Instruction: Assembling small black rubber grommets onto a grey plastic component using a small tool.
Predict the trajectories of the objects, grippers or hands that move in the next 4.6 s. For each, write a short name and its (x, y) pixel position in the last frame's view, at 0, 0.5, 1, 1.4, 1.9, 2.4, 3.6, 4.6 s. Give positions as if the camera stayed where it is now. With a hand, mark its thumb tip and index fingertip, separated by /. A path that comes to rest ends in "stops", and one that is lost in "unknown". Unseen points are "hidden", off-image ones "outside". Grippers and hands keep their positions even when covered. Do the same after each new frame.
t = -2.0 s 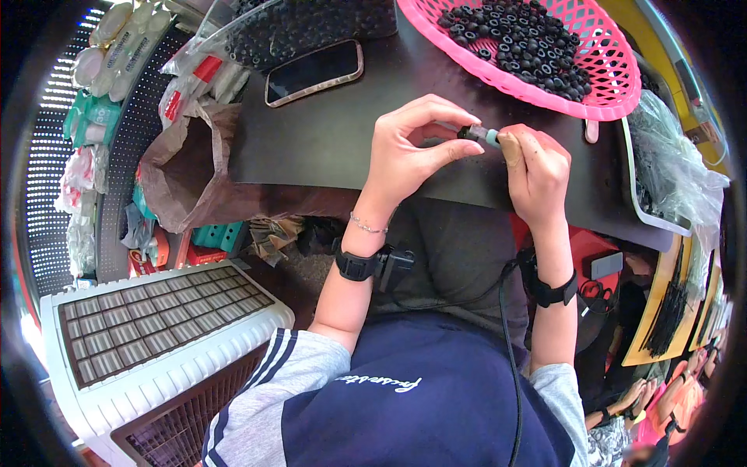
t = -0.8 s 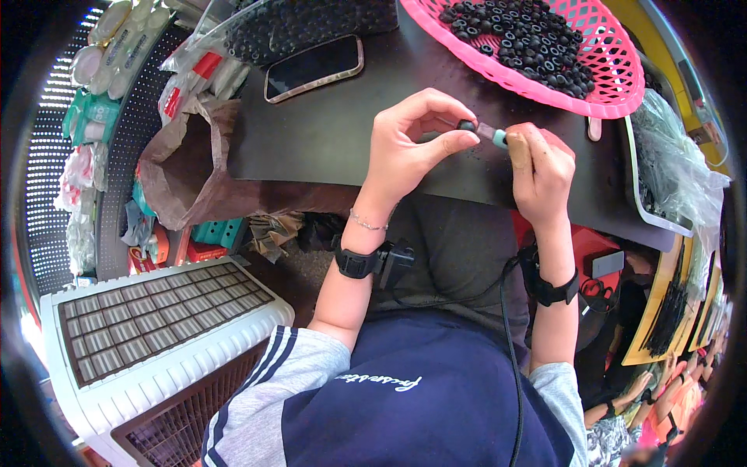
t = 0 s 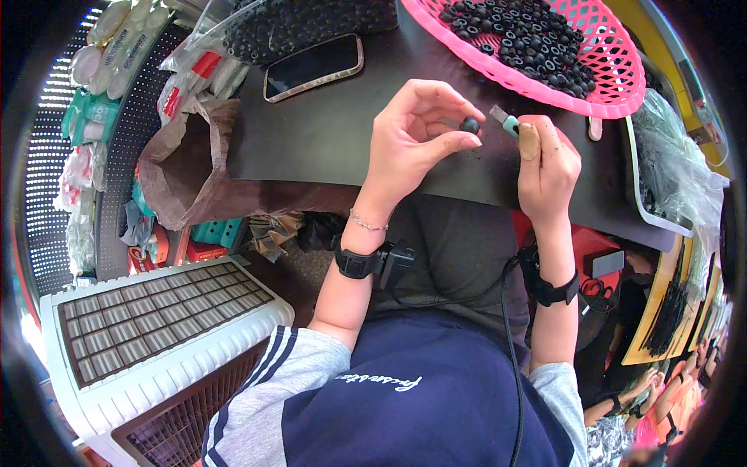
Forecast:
teal utility knife: (511, 124) (512, 118) (497, 140) (496, 137) (515, 125) (518, 124) (494, 136) (498, 127)
black rubber grommet: (469, 125) (470, 120) (469, 124) (468, 123) (469, 124) (465, 121) (462, 131) (391, 52)
left hand: (473, 135)/(460, 101) (469, 129)/(466, 107) (473, 140)/(469, 108) (474, 139)/(471, 111) (473, 139)/(470, 112) (469, 134)/(454, 113) (478, 151)/(476, 117) (398, 64)/(387, 39)
right hand: (518, 122)/(520, 127) (516, 121)/(522, 119) (499, 147)/(508, 133) (498, 146)/(509, 132) (513, 133)/(525, 123) (519, 128)/(523, 124) (499, 138)/(502, 134) (508, 129)/(510, 129)

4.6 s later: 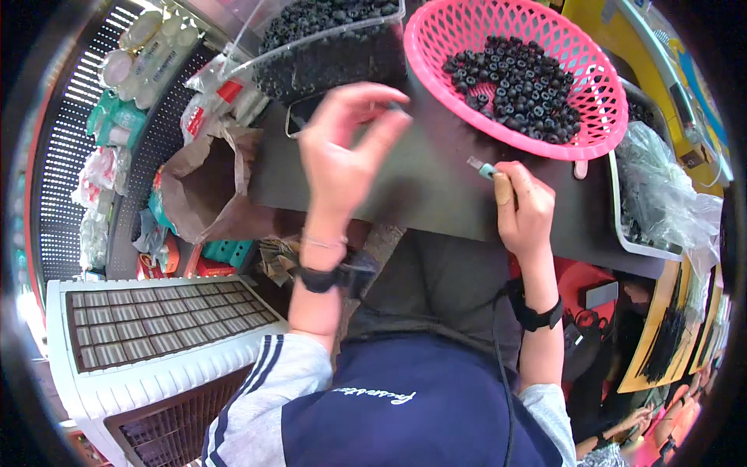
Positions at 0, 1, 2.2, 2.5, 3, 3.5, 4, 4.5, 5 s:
left hand: (400, 117)/(392, 94) (511, 49)/(514, 38) (459, 178)/(461, 150) (460, 181)/(458, 153) (457, 180)/(458, 158) (462, 183)/(458, 155) (467, 192)/(466, 157) (327, 36)/(326, 22) (494, 50)/(499, 33)
right hand: (495, 172)/(498, 172) (483, 168)/(491, 175) (487, 184)/(490, 168) (486, 187)/(489, 170) (485, 185)/(487, 170) (496, 179)/(505, 169) (492, 173)/(496, 178) (495, 169)/(497, 174) (486, 167)/(495, 178)

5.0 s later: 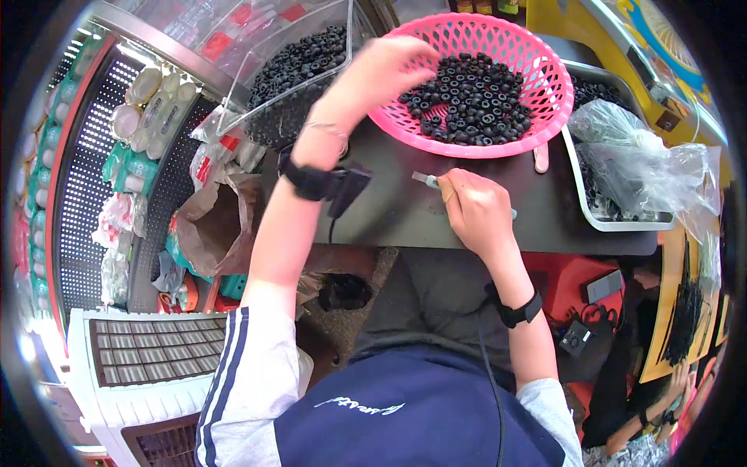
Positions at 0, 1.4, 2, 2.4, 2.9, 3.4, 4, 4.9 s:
black rubber grommet: hidden (398, 180) (406, 189) (406, 189) (404, 189) (406, 190) (350, 147) hidden
left hand: (432, 75)/(435, 57) (413, 188)/(397, 167) (419, 202)/(408, 176) (418, 199)/(409, 176) (415, 198)/(411, 177) (416, 201)/(411, 179) (351, 151)/(333, 129) (425, 106)/(426, 91)
right hand: (441, 182)/(452, 190) (442, 182)/(444, 171) (433, 194)/(435, 180) (433, 195)/(434, 182) (432, 197)/(431, 180) (441, 188)/(445, 183) (451, 183)/(451, 178) (437, 181)/(447, 187)

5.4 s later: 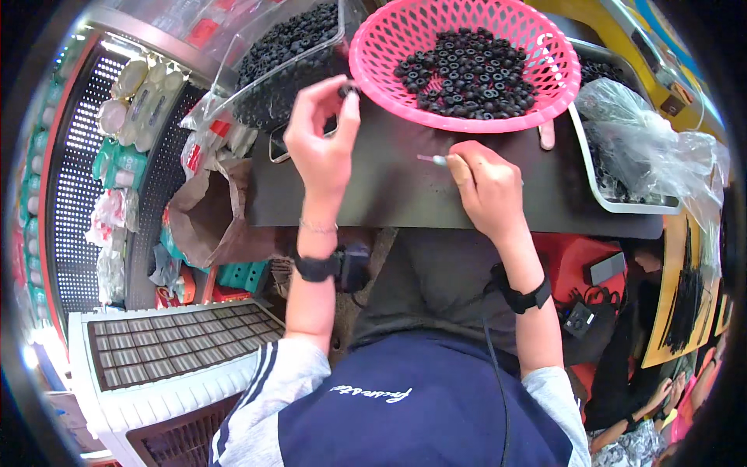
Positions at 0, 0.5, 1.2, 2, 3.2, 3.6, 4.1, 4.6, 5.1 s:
teal utility knife: (440, 160) (445, 166) (440, 171) (451, 170) (440, 175) (440, 175) (452, 165) (452, 157) (432, 158)
black rubber grommet: (348, 91) (412, 161) (411, 167) (410, 170) (410, 172) (410, 172) (409, 169) (401, 160) hidden
left hand: (355, 98)/(346, 83) (414, 173)/(411, 149) (417, 179)/(413, 156) (415, 181)/(410, 159) (417, 183)/(411, 162) (416, 183)/(411, 162) (416, 176)/(412, 159) (398, 161)/(391, 152) (258, 43)/(243, 36)
right hand: (446, 158)/(456, 156) (435, 176)/(451, 160) (433, 179)/(446, 164) (437, 180)/(451, 167) (434, 184)/(446, 168) (435, 183)/(446, 168) (441, 172)/(455, 161) (445, 165)/(457, 155) (432, 164)/(447, 161)

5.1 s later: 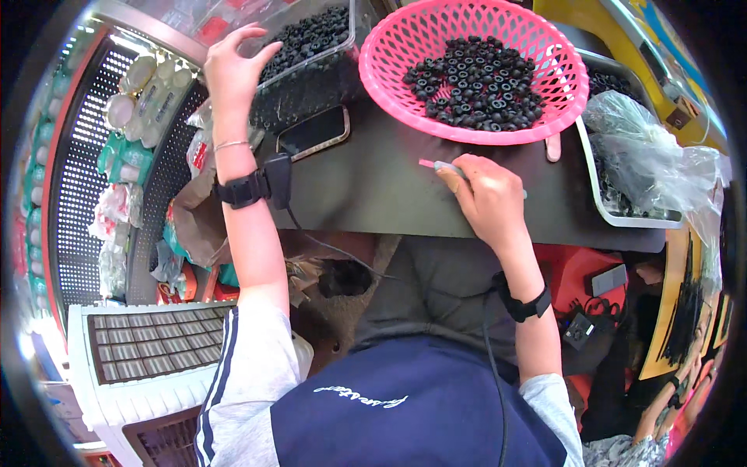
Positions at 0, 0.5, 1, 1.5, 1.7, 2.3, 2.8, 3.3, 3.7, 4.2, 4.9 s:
teal utility knife: (442, 167) (447, 165) (457, 158) (455, 171) (452, 178) (454, 178) (455, 175) (454, 161) (452, 153) (463, 144) (462, 153)
black rubber grommet: hidden hidden (402, 114) (425, 166) (425, 169) (428, 170) (428, 167) (432, 159) stops
left hand: (273, 42)/(259, 34) (433, 73)/(438, 62) (404, 122)/(397, 108) (433, 174)/(427, 153) (433, 177)/(429, 157) (437, 181)/(433, 158) (433, 177)/(433, 157) (436, 168)/(440, 155) (436, 163)/(438, 149) (423, 153)/(427, 148) (431, 164)/(428, 155)
right hand: (442, 173)/(458, 170) (444, 169)/(465, 174) (454, 163)/(471, 166) (456, 173)/(465, 170) (453, 180)/(461, 174) (456, 182)/(462, 174) (452, 181)/(461, 172) (458, 164)/(463, 159) (458, 157)/(464, 153) (469, 148)/(473, 148) (464, 158)/(472, 155)

